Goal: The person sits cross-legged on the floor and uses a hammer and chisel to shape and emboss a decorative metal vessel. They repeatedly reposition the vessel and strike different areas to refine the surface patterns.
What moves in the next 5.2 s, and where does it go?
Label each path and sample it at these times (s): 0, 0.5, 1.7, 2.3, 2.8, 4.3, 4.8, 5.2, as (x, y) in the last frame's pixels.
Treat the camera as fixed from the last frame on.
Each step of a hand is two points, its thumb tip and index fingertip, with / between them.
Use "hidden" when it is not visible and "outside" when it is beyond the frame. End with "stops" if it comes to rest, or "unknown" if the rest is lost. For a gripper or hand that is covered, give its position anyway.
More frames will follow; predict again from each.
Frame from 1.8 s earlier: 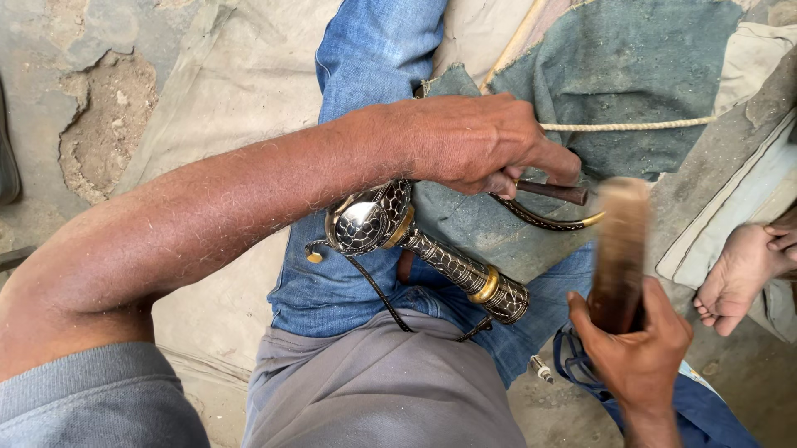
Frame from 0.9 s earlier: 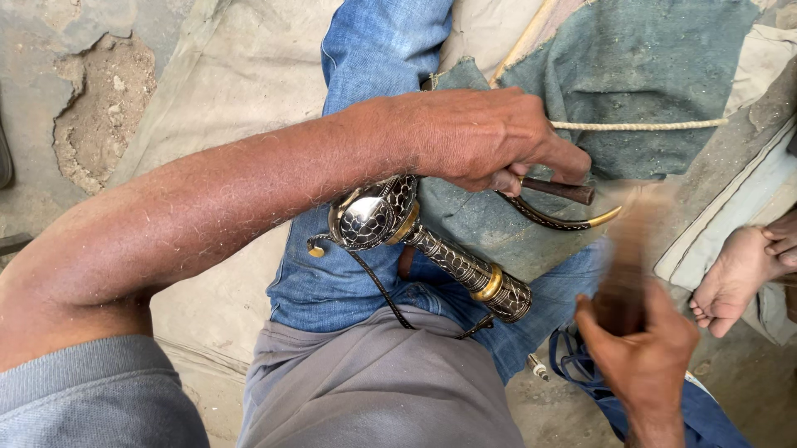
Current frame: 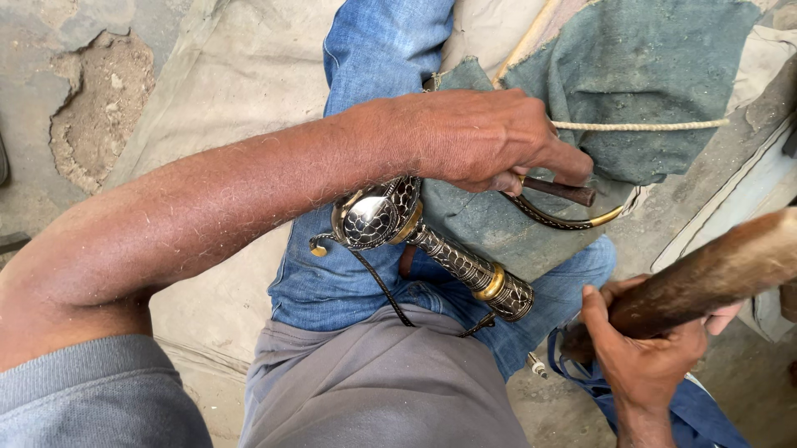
small steel chisel: (552, 188) (542, 179) (543, 193) (539, 192) (523, 125) (518, 142) stops
wooden mallet stick: (685, 286) (693, 381) (665, 280) (611, 265) (684, 291) (623, 205) (669, 201) (676, 196)
left hand: (511, 202)/(570, 176) (522, 198)/(569, 160) (505, 202)/(552, 179) (504, 204)/(560, 180) (497, 160)/(540, 117) (491, 170)/(536, 125) stops
right hand: (586, 289)/(607, 293) (657, 345)/(735, 357) (583, 292)/(610, 293) (575, 295)/(603, 287) (601, 292)/(630, 289) (628, 274)/(661, 217) (628, 263)/(654, 231) (628, 255)/(656, 229)

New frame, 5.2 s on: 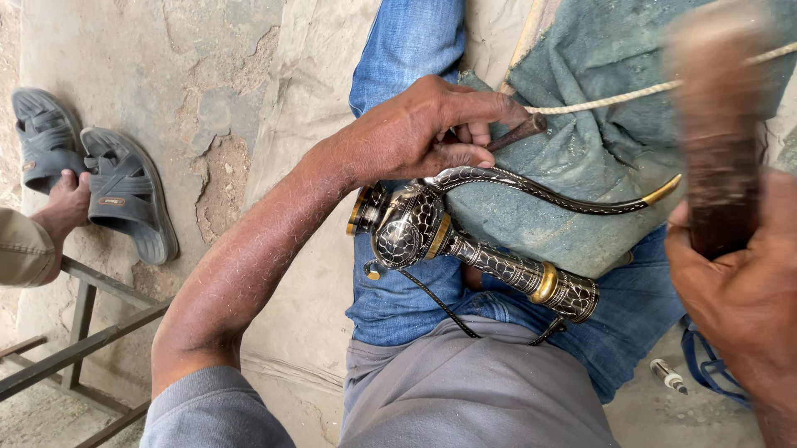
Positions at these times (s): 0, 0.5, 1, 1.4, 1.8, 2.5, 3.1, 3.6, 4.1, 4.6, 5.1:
small steel chisel: (516, 134) (506, 139) (502, 140) (499, 144) (516, 163) (522, 186) (521, 185) (521, 186) (517, 183) (510, 183) (503, 186)
wooden mallet stick: (721, 149) (641, 170) (641, 167) (721, 177) (711, 284) (630, 245) (643, 243) (630, 237) (685, 239) (642, 239) (650, 240)
left hand: (495, 169)/(528, 117) (492, 167)/(522, 119) (484, 170)/(518, 123) (484, 171)/(520, 125) (500, 191)/(521, 151) (497, 204)/(534, 174) (499, 204)/(542, 172) (495, 204)/(538, 172) (493, 203)/(539, 171) (488, 201)/(527, 169) (483, 206)/(520, 176)
right hand: (678, 224)/(704, 190) (688, 226)/(693, 185) (666, 232)/(694, 190) (677, 237)/(717, 197) (688, 274)/(712, 271) (608, 296)/(648, 281) (620, 286)/(663, 275) (619, 292)/(651, 279) (617, 276)/(656, 267) (630, 290)/(665, 278) (619, 291)/(660, 284)

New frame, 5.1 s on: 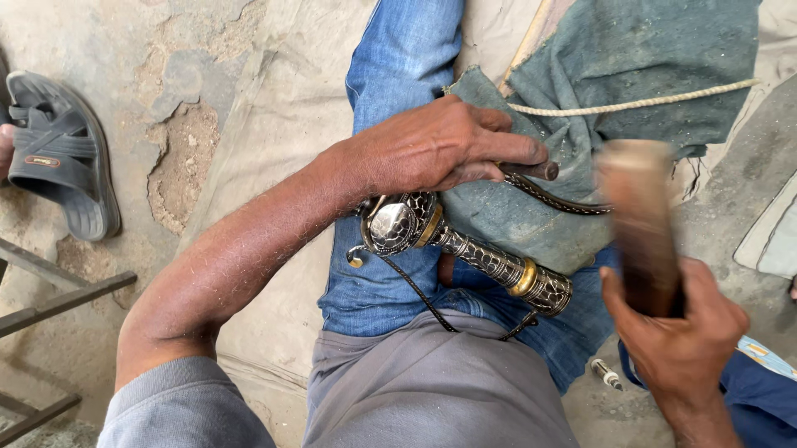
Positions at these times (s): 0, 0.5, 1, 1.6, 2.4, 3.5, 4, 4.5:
small steel chisel: (527, 168) (526, 171) (523, 171) (522, 165) (514, 166) (511, 161) (511, 156) (502, 151)
wooden mallet stick: (644, 234) (702, 250) (613, 235) (650, 227) (708, 246) (601, 217) (675, 209) (606, 207)
left hand: (503, 187)/(546, 158) (499, 188)/(544, 158) (500, 187)/(546, 156) (492, 186)/(543, 152) (494, 186)/(532, 156) (490, 182)/(530, 145) (488, 176)/(529, 144) (488, 173)/(511, 131)
right hand: (612, 282)/(651, 275) (606, 270)/(639, 269) (602, 274)/(634, 266) (610, 271)/(645, 269) (603, 269)/(632, 265) (588, 268)/(611, 254) (602, 257)/(639, 243) (614, 270)/(637, 254)

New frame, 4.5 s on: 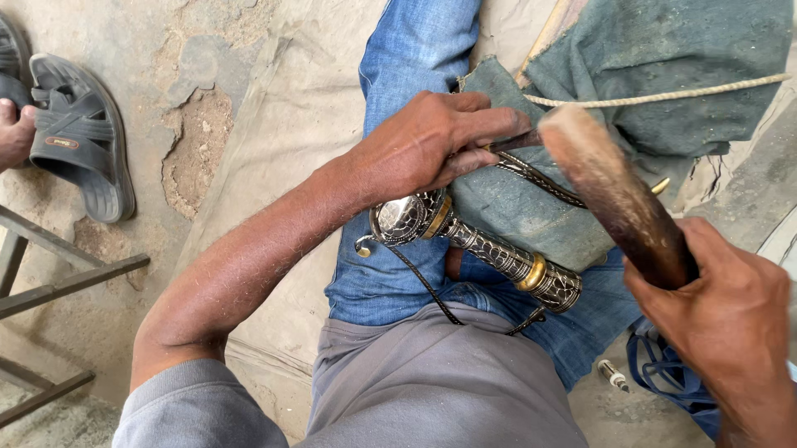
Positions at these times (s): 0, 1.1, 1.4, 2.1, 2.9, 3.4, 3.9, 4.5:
small steel chisel: (517, 142) (513, 146) (513, 141) (512, 140) (509, 139) (508, 136) (493, 53) (566, 152)
wooden mallet stick: (621, 203) (629, 208) (641, 192) (617, 201) (618, 195) (667, 170) (739, 339) (715, 235)
left hand: (501, 163)/(526, 121) (500, 167)/(530, 128) (496, 165)/(530, 127) (493, 162)/(519, 124) (487, 164)/(515, 123) (489, 162)/(518, 123) (496, 109)/(506, 53) (539, 168)/(601, 142)
right hand: (627, 267)/(652, 252) (615, 269)/(648, 255) (599, 258)/(634, 246) (611, 267)/(637, 255) (619, 266)/(643, 245) (611, 241)/(650, 231) (681, 273)/(730, 266) (610, 293)/(651, 258)

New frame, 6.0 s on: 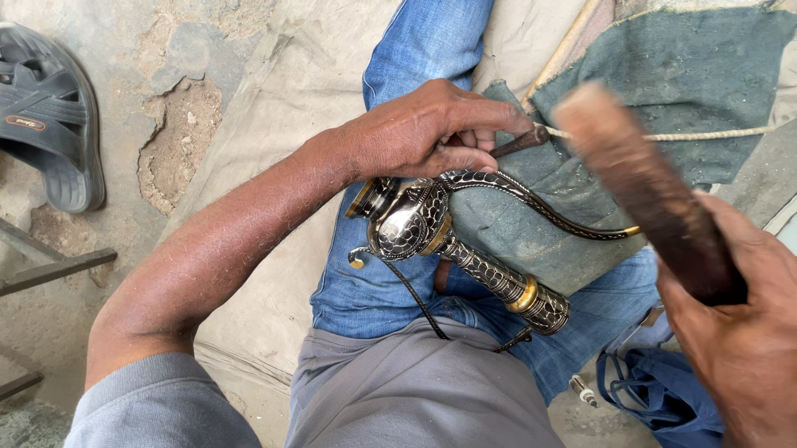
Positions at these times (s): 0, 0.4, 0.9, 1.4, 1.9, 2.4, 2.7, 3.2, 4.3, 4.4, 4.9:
small steel chisel: (518, 143) (522, 146) (523, 146) (524, 146) (519, 139) (517, 126) (493, 123) (486, 122) stops
wooden mallet stick: (656, 199) (659, 203) (727, 270) (724, 190) (723, 230) (751, 243) (710, 309) (664, 133) (726, 105) (717, 104) (731, 113)
left hand: (496, 170)/(538, 122) (498, 175)/(540, 130) (499, 174)/(541, 133) (501, 176)/(541, 137) (496, 170)/(530, 133) (502, 161)/(532, 113) (480, 156)/(497, 106) (479, 160)/(492, 105) stops
right hand: (661, 261)/(697, 229) (651, 269)/(679, 233) (679, 254)/(734, 214) (644, 264)/(694, 233) (635, 271)/(698, 243) (695, 239)/(710, 251) (678, 264)/(719, 243) (678, 203)/(701, 162) (701, 210)/(706, 221) (691, 200)/(700, 208) (687, 196)/(713, 195)

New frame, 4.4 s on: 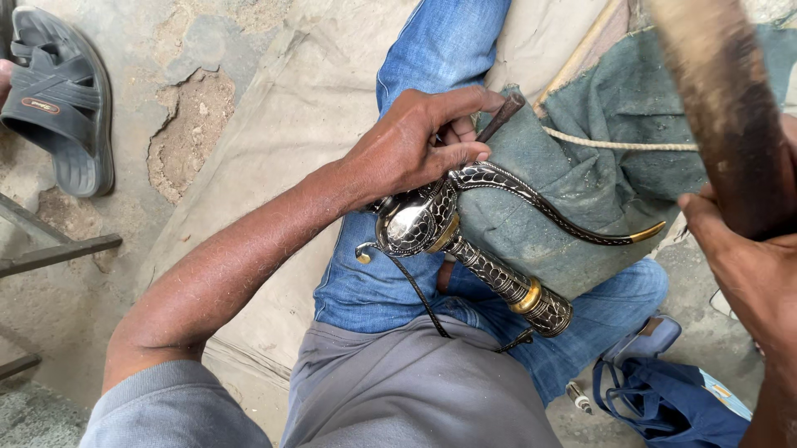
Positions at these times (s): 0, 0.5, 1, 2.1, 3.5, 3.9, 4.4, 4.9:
ornate black and gold metal ewer: (452, 239) (452, 239) (452, 239) (452, 239) (452, 239) (456, 243) (457, 302) (502, 321)
small steel chisel: (499, 119) (498, 119) (500, 126) (515, 171) (498, 238) hidden hidden hidden
wooden mallet stick: (727, 115) (741, 123) (703, 157) (632, 231) (696, 333) (534, 348) hidden hidden
left hand: (489, 156)/(505, 100) (487, 158)/(504, 101) (488, 162)/(506, 105) (504, 195)/(530, 153) (472, 246)/(492, 241) (476, 270)/(500, 252) (434, 276)/(443, 250) (417, 295)/(442, 285)
right hand: (697, 209)/(706, 217) (694, 204)/(719, 205) (681, 221)/(705, 177) (653, 296)/(674, 226) (651, 323)/(684, 314) (562, 359)/(579, 337) (598, 432)/(559, 324) (564, 384)/(592, 338)

